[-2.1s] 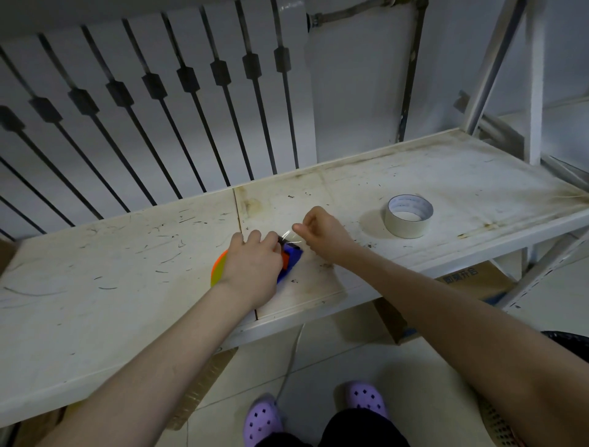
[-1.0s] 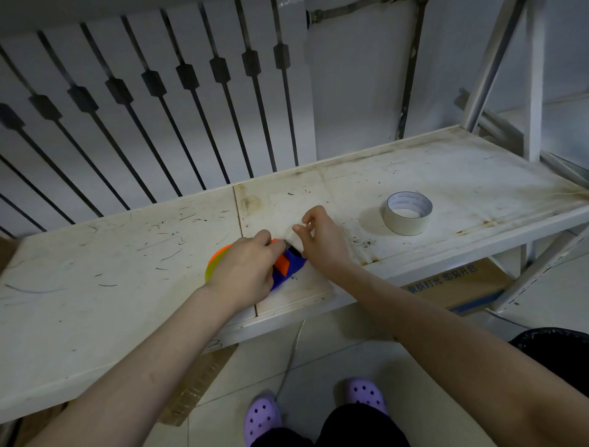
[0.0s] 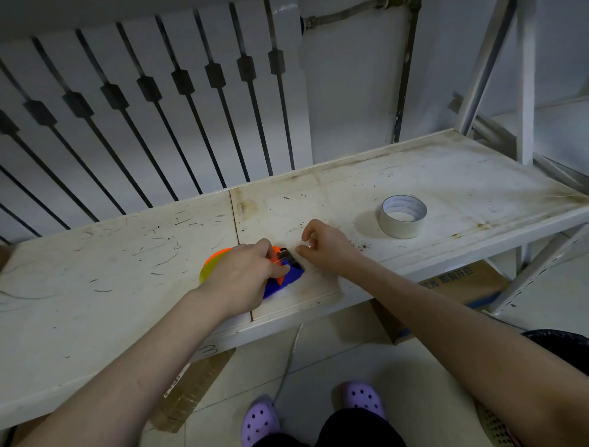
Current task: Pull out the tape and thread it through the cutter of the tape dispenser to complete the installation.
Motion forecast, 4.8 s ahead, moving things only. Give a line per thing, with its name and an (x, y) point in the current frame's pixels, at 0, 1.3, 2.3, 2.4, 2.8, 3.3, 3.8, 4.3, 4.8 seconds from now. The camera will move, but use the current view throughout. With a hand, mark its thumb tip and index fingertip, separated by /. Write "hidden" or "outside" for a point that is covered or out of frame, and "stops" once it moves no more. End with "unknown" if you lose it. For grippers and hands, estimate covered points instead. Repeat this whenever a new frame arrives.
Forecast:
left hand: (268, 274)/(294, 259) (269, 277)/(293, 272) (296, 252)/(297, 257) (294, 253)/(296, 257) (284, 247)/(292, 252) (274, 255)/(284, 218) (280, 265)/(277, 233) (279, 282)/(277, 258) (278, 280)/(278, 275)
right hand: (297, 246)/(304, 239) (317, 245)/(314, 246) (319, 249)/(317, 249) (319, 249)/(317, 249) (318, 251)/(315, 251) (295, 242)/(310, 246) (290, 236)/(305, 232) (294, 254)/(315, 247) (299, 257)/(318, 251)

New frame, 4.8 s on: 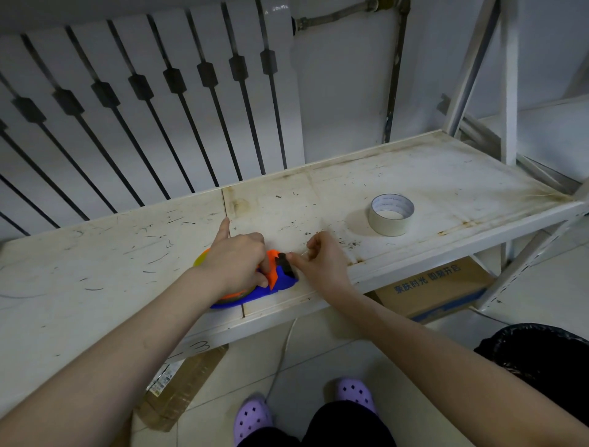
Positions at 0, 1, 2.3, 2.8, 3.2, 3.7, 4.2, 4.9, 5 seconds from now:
blue and orange tape dispenser with tape roll: (246, 276) (248, 275) (245, 275) (246, 277) (247, 277) (248, 267) (237, 270) stops
left hand: (269, 276)/(270, 271) (271, 268)/(274, 263) (292, 272)/(273, 257) (294, 274)/(277, 254) (292, 269)/(281, 232) (280, 261)/(272, 223) (271, 262)/(262, 220) (264, 260)/(254, 216) (261, 261)/(253, 217)
right hand: (290, 254)/(309, 248) (291, 245)/(304, 242) (308, 250)/(309, 249) (312, 246)/(313, 249) (311, 227)/(307, 230) (293, 214)/(298, 216) (273, 224)/(279, 232) (270, 232)/(275, 243) (265, 232)/(273, 246)

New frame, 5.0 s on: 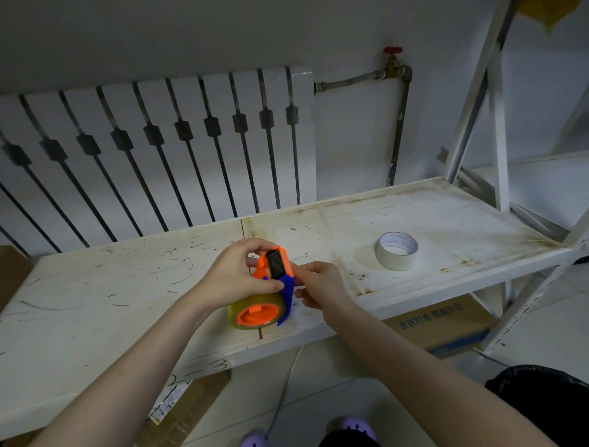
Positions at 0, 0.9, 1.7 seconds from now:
blue and orange tape dispenser with tape roll: (262, 290) (255, 291) (329, 250)
left hand: (286, 284)/(280, 245) (271, 276)/(263, 245) (280, 263)/(275, 266)
right hand: (288, 260)/(293, 273) (276, 287)/(271, 274) (317, 280)/(346, 232)

